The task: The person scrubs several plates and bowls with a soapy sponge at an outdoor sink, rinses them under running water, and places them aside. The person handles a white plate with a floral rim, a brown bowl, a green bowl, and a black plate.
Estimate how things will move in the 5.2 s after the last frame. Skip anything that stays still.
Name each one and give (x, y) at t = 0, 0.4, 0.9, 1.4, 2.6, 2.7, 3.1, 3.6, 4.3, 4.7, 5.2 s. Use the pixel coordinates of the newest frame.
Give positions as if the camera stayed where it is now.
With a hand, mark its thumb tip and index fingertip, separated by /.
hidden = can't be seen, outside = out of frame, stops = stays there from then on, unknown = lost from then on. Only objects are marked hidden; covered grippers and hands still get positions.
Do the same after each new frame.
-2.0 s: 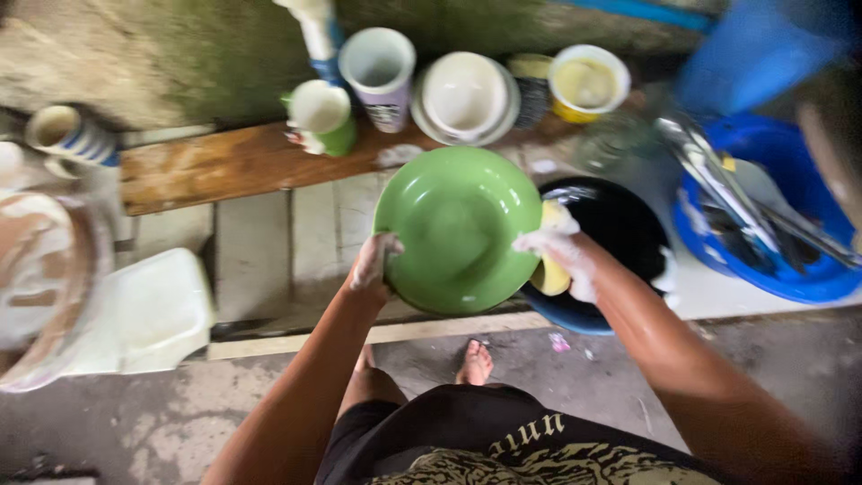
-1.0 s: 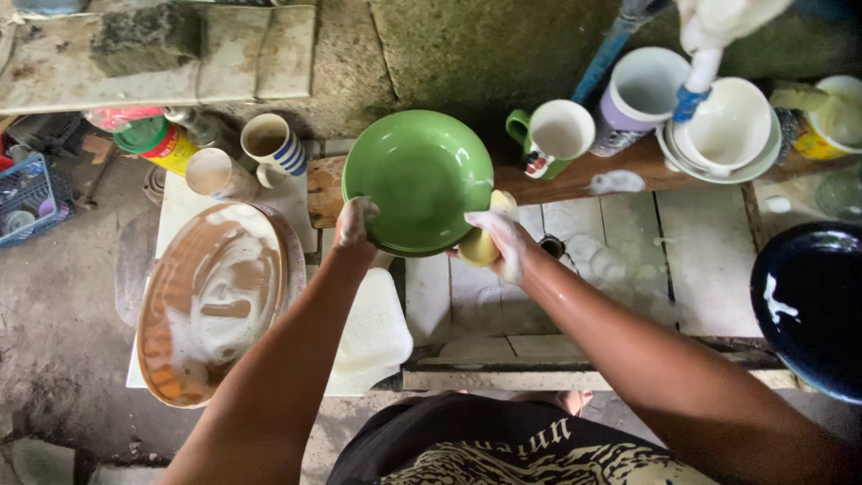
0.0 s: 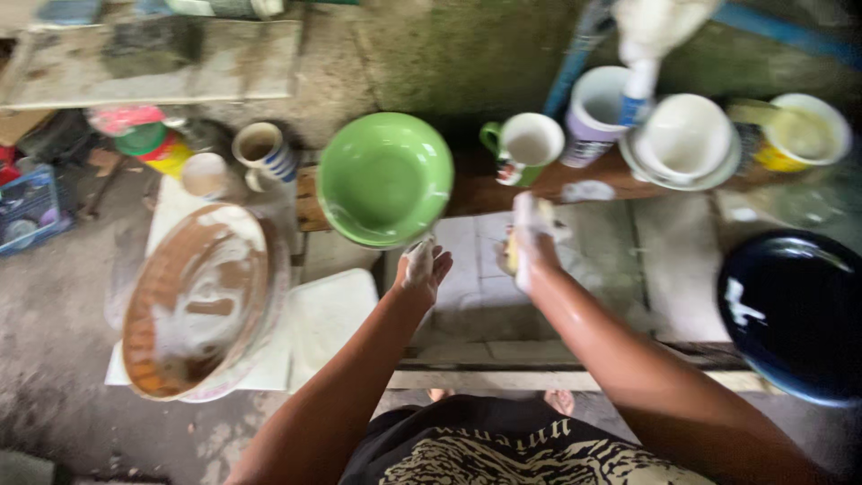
black plate: (800, 315) (800, 315) (800, 315) (788, 301) (826, 289) (791, 292) (770, 280) (759, 237) (826, 236) (846, 232) outside
soapy yellow sponge: (525, 237) (796, 251) (737, 313) (724, 320) (798, 169) (766, 168) (742, 181) (800, 251) (757, 253) (699, 230) outside
left hand: (430, 238)/(433, 240) (560, 273)/(566, 280) (674, 292)/(683, 306) (684, 301)/(685, 304) (698, 293)/(687, 283) (668, 274)/(658, 272) (649, 240)/(643, 233) (614, 199)/(618, 195) (658, 178)/(658, 181) (657, 179)/(657, 183) (622, 152)/(638, 156)
right hand: (524, 199)/(516, 219) (767, 237)/(782, 242) (720, 345)/(722, 304) (703, 332)/(698, 326) (785, 148)/(780, 164) (735, 158)/(750, 163) (710, 199)/(708, 188) (769, 271)/(766, 249) (755, 257)/(746, 243) (700, 258)/(695, 220) outside

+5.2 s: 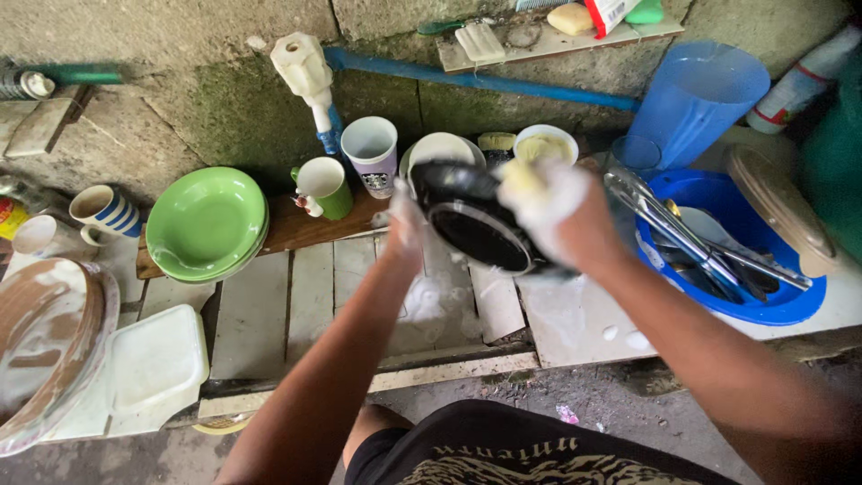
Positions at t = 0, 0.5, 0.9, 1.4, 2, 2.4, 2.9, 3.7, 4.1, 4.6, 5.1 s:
black plate: (485, 218) (495, 205) (489, 243) (489, 237) (496, 239) (484, 243) (503, 216) (487, 208) (468, 194) (490, 254) (556, 281)
soapy yellow sponge: (527, 182) (588, 133) (527, 146) (544, 172) (450, 194) (522, 143) (559, 256) (545, 157) (537, 190) (580, 236) (647, 296)
left hand: (400, 175)/(422, 178) (412, 166)/(431, 183) (419, 210)/(443, 192) (420, 224)/(440, 205) (458, 206)/(463, 204) (464, 205)/(466, 199) (440, 195)/(444, 205) (408, 162)/(424, 190) (385, 169)/(408, 193) (497, 294)/(505, 284) (505, 320)/(525, 302)
right hand: (509, 193)/(515, 182) (566, 127)/(574, 124) (501, 126)/(504, 125) (537, 149)/(529, 151) (484, 189)/(494, 163) (494, 157)/(499, 150) (544, 215)/(535, 214) (543, 138)/(530, 123) (548, 185)/(550, 158) (569, 226)/(555, 224) (621, 296)/(618, 291)

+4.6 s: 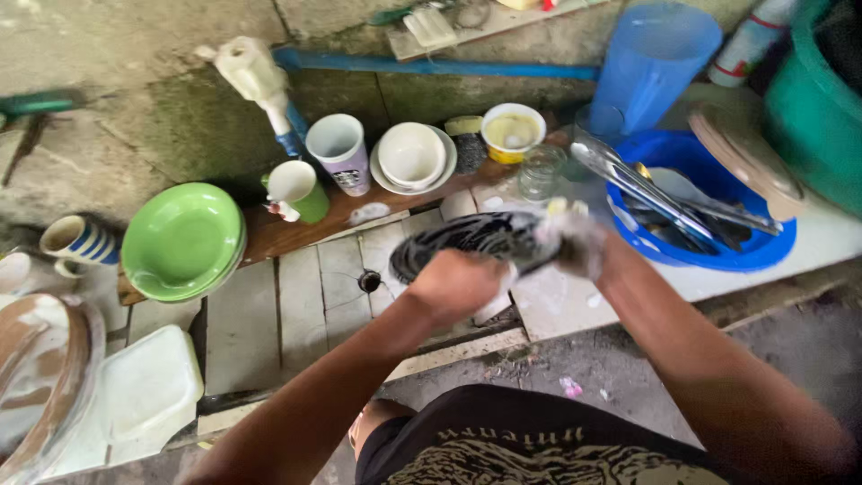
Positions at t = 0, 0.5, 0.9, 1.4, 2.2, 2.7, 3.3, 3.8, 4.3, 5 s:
green bowl: (182, 240) (182, 240) (182, 240) (182, 240) (171, 224) (171, 224) (172, 232) (169, 231) (188, 227) (153, 229)
black plate: (477, 245) (545, 266) (550, 271) (569, 279) stops
soapy yellow sponge: (563, 220) (633, 273) (625, 278) (502, 246) (271, 232) (255, 220) (262, 222) (265, 231) (301, 247) (319, 293)
left hand: (486, 283)/(493, 272) (497, 309)/(515, 289) (506, 320)/(520, 297) (391, 269)/(387, 250) (174, 270)/(163, 272) (168, 260)/(162, 265) (173, 263)/(154, 264) (181, 257)/(195, 264) (188, 261)/(206, 264) (159, 274)/(174, 267)
right hand: (551, 211)/(539, 210) (609, 276)/(605, 271) (612, 274)/(620, 265) (498, 239)/(502, 235) (258, 236)/(262, 233) (233, 238)/(257, 217) (241, 238)/(264, 219) (241, 234)/(261, 227) (297, 220)/(308, 235) (298, 273)/(308, 281)

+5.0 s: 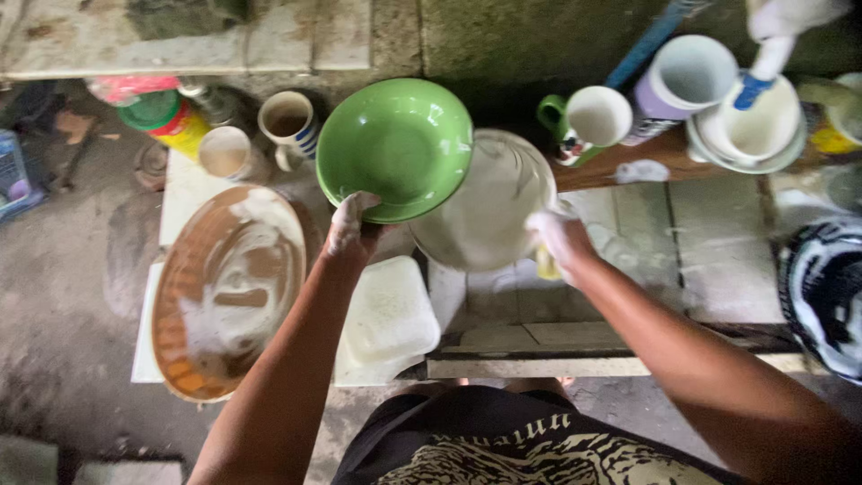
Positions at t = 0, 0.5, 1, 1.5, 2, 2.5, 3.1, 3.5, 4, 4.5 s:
green bowl: (395, 150) (404, 150) (429, 149) stops
white plate with floral rim: (482, 199) (556, 249) (586, 224) (702, 236) (743, 200) (757, 194) (782, 186) (831, 208) (815, 204) (794, 200)
soapy yellow sponge: (548, 252) (638, 310) (678, 285) outside (851, 236) (757, 229) (761, 226) (803, 178) (834, 161) outside
left hand: (370, 197)/(377, 189) (392, 189)/(388, 183) (458, 184)/(460, 208) (632, 211)/(626, 203) (684, 171)/(672, 143) (701, 156)/(700, 121) (715, 147)/(704, 121) (765, 163)/(760, 132) (755, 149)/(749, 117) (715, 144)/(727, 147)
right hand: (528, 225)/(530, 233) (616, 281)/(618, 286) (651, 253)/(652, 253) outside (841, 281)/(803, 258) (790, 275)/(747, 237) (783, 250)/(759, 209) (755, 225)/(762, 176) (807, 171)/(806, 137) outside

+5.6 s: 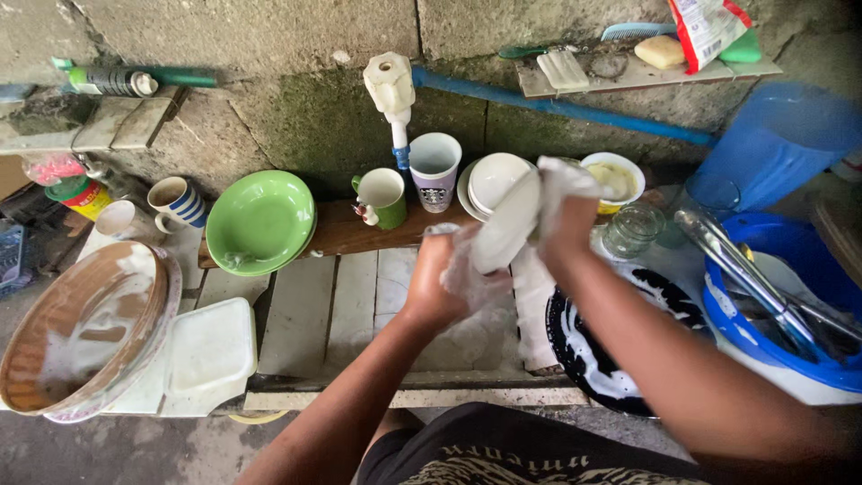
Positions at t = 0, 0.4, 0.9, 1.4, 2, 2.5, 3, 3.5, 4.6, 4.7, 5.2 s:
white plate with floral rim: (509, 226) (506, 223) (504, 253) (483, 233) (488, 234) (496, 240) (479, 208) (487, 216) (464, 190) (469, 210) (510, 253)
soapy yellow sponge: (559, 189) (529, 164) (536, 151) (482, 203) (529, 223) (550, 168) (531, 166) (558, 163) (582, 152) (591, 139) (474, 186)
left hand: (505, 278)/(487, 230) (504, 274)/(495, 230) (508, 263)/(476, 208) (491, 283)/(488, 238) (498, 286)/(468, 234) (501, 267)/(460, 208) (494, 252)/(454, 203) (484, 244)/(440, 203) (365, 229)/(399, 210) (375, 235)/(420, 222) (422, 235)/(431, 208)
right hand: (540, 157)/(535, 176) (509, 184)/(515, 154) (526, 145)/(518, 133) (453, 234)/(460, 212) (504, 184)/(499, 165) (527, 145)/(517, 145) (511, 172)/(500, 139) (543, 130)/(510, 142) (557, 135)/(556, 155) (573, 133)/(574, 158) (460, 222)/(466, 194)

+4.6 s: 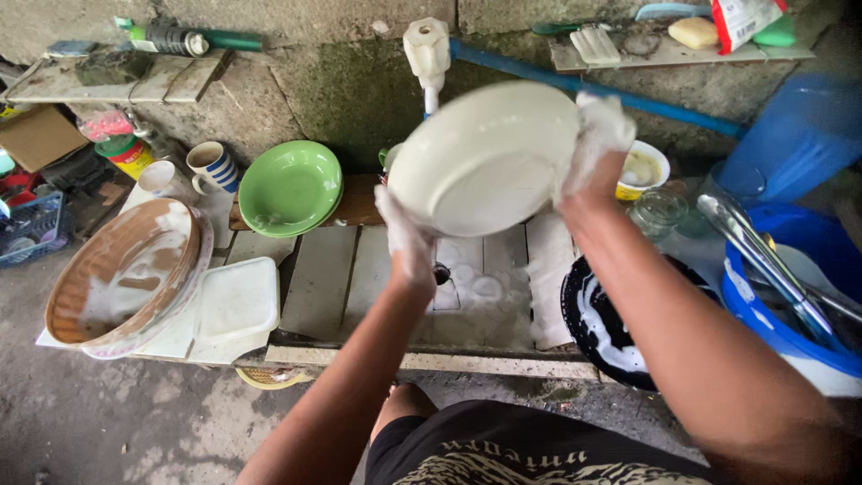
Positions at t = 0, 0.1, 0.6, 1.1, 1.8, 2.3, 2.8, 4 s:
green bowl: (290, 189) (290, 189) (290, 189) (290, 189) (290, 189) (290, 189) (290, 189) (271, 190)
white plate with floral rim: (485, 159) (488, 178) (525, 222) (525, 258) (634, 302) (636, 309) stops
soapy yellow sponge: (599, 124) (609, 106) (494, 161) (606, 269) (695, 368) (619, 295) (395, 238) (345, 205)
left hand: (390, 184)/(422, 174) (398, 196)/(441, 188) (443, 195)/(452, 174) (465, 211)/(477, 206) (575, 306)/(569, 307) (488, 288)/(501, 285) (288, 239)/(291, 240) (261, 223)/(254, 228)
right hand: (577, 107)/(575, 127) (591, 99)/(591, 124) (478, 195)/(486, 170) (575, 279)/(591, 277) (707, 346)/(699, 345) (590, 296)/(623, 285) (401, 211)/(396, 222) (334, 202)/(337, 206)

